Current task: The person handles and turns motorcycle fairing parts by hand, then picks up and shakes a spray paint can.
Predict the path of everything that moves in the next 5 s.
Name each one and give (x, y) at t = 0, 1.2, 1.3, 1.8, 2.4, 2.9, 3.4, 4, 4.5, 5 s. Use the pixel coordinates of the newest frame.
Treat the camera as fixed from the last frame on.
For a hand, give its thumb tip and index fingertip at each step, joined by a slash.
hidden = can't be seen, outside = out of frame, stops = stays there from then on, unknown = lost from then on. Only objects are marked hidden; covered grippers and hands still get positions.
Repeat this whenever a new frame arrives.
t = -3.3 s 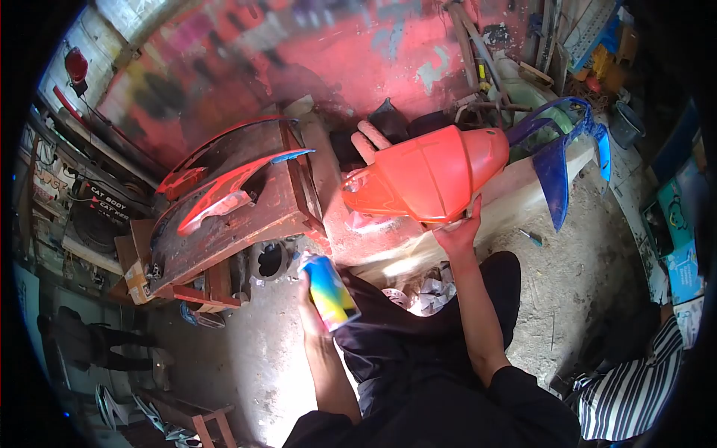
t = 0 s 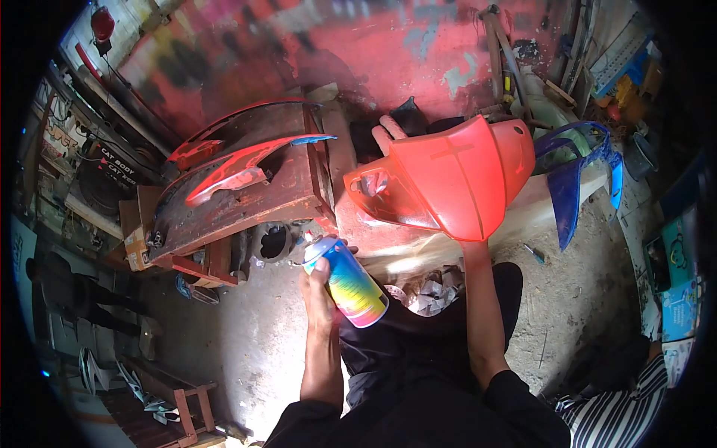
red motorcycle headlight fairing: (448, 179) (455, 175) (454, 175) (455, 175) (456, 173) (454, 172) (449, 168) (444, 167) (443, 171) (448, 164)
multicolored spray paint can: (347, 282) (339, 281) (336, 283) (342, 260) (316, 257) (325, 276) (320, 275) (364, 286) (331, 269) (301, 280)
left hand: (320, 258)/(337, 241) (296, 251)/(359, 248) (294, 249)/(356, 242) (354, 247)/(312, 215) (306, 234)/(265, 210) (322, 259)/(282, 234) (317, 257)/(280, 238) (361, 275)/(318, 244) (324, 249)/(283, 229) (292, 262)/(263, 247)
right hand: (489, 197)/(473, 176) (498, 196)/(482, 172) (498, 196)/(481, 173) (500, 194)/(481, 172) (500, 193)/(482, 173) (499, 189)/(479, 168) (495, 185)/(473, 165) (492, 185)/(469, 165) (491, 186)/(468, 167) (498, 182)/(476, 162)

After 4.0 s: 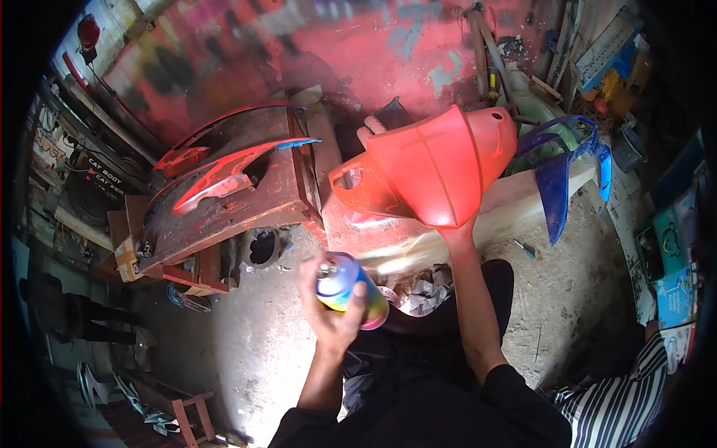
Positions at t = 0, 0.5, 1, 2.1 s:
multicolored spray paint can: (352, 291) (319, 275) (289, 288) (352, 312)
left hand: (348, 280)/(304, 250) (310, 256)/(268, 236) (279, 269)/(249, 255) (353, 304)/(315, 271)

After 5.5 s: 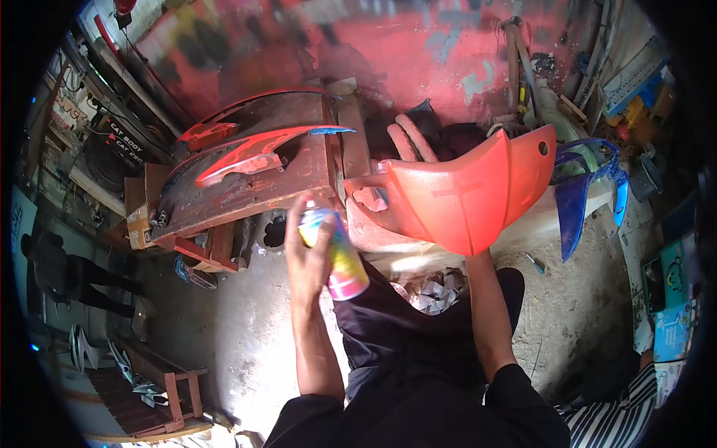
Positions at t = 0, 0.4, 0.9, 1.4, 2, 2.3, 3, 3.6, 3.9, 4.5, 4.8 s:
multicolored spray paint can: (335, 252) (339, 250) (338, 244) (315, 238) (308, 237) (316, 234) (319, 241) (329, 255) (334, 255) (358, 270) (327, 255)
left hand: (329, 218)/(305, 194) (335, 214)/(321, 195) (343, 212)/(312, 184) (314, 206)/(285, 187) (305, 204)/(277, 187) (313, 199)/(270, 171) (311, 208)/(300, 185) (308, 234)/(335, 226) (328, 231)/(311, 210) (370, 255)/(348, 225) (339, 232)/(303, 207)

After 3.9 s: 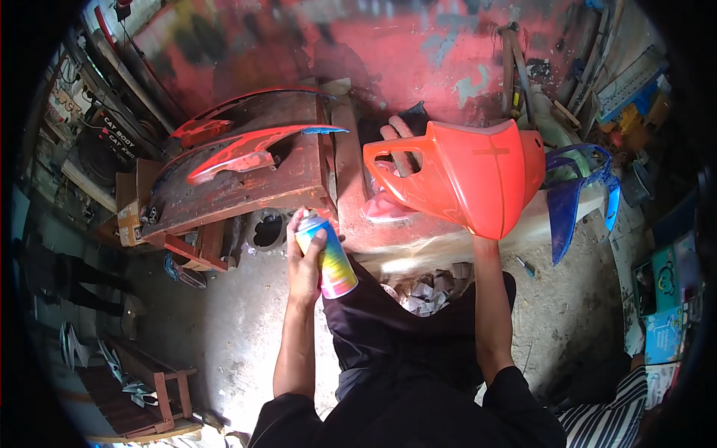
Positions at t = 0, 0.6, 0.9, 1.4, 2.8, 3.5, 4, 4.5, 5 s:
multicolored spray paint can: (326, 255) (352, 271) (320, 255) (368, 275) (350, 247) (396, 250) (379, 183) (332, 203) (345, 210)
left hand: (321, 231)/(304, 209) (363, 255)/(341, 225) (333, 232)/(296, 206) (388, 269)/(371, 235) (379, 241)/(343, 189) (406, 231)/(408, 182) (405, 158)/(387, 101) (334, 159)/(311, 132) (354, 171)/(326, 143)

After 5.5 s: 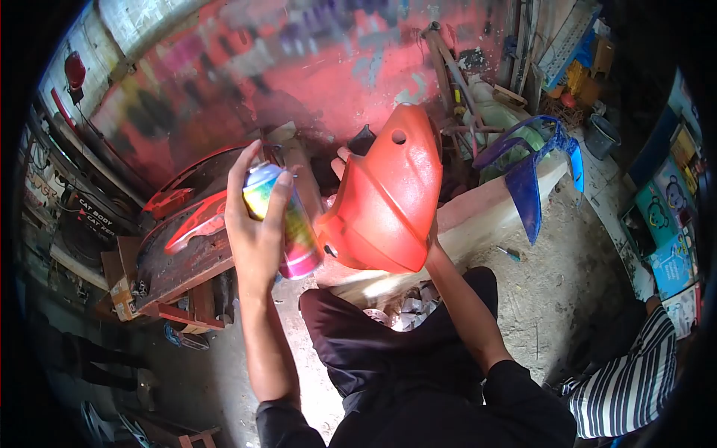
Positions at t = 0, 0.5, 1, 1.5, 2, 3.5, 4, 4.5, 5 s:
multicolored spray paint can: (282, 220) (306, 168) (319, 158) (289, 140) (283, 128) (293, 153) (325, 112) (353, 153) (338, 113)
left hand: (287, 178)/(261, 145) (339, 152)/(338, 94) (363, 124)/(345, 63) (331, 101)/(301, 28) (323, 78)/(288, 19) (347, 135)/(356, 86) (360, 84)/(366, 27) (375, 140)/(396, 73) (374, 101)/(376, 53)

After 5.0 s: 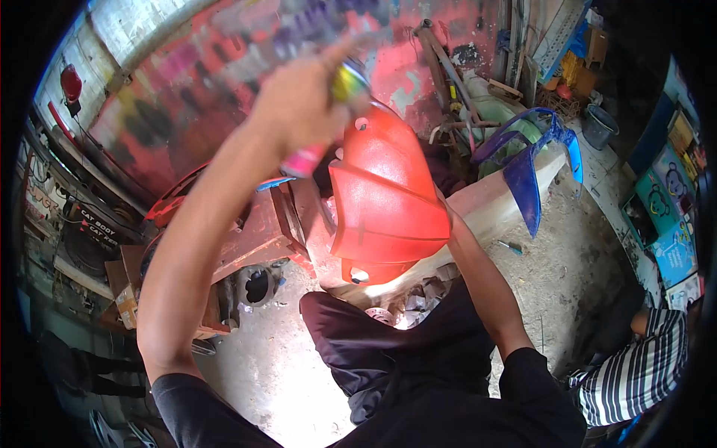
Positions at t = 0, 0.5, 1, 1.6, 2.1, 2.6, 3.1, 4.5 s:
red motorcycle headlight fairing: (388, 197) (385, 198) (385, 194) (388, 186) (386, 183) (384, 181) (385, 177) (390, 175)
multicolored spray paint can: (329, 115) (331, 109) (328, 117) (293, 115) (293, 142) (267, 152) (268, 154) (249, 130)
left hand: (364, 101)/(364, 54) (363, 95)/(366, 43) (358, 104)/(374, 49) (333, 94)/(328, 39) (320, 111)/(303, 60) (286, 121)/(265, 80) (294, 131)/(274, 85) (277, 100)/(259, 58)
right hand: (409, 160)/(376, 168) (409, 164)/(376, 173) (419, 160)/(384, 173) (425, 159)/(386, 164) (422, 158)/(386, 163) (413, 155)/(374, 161) stops

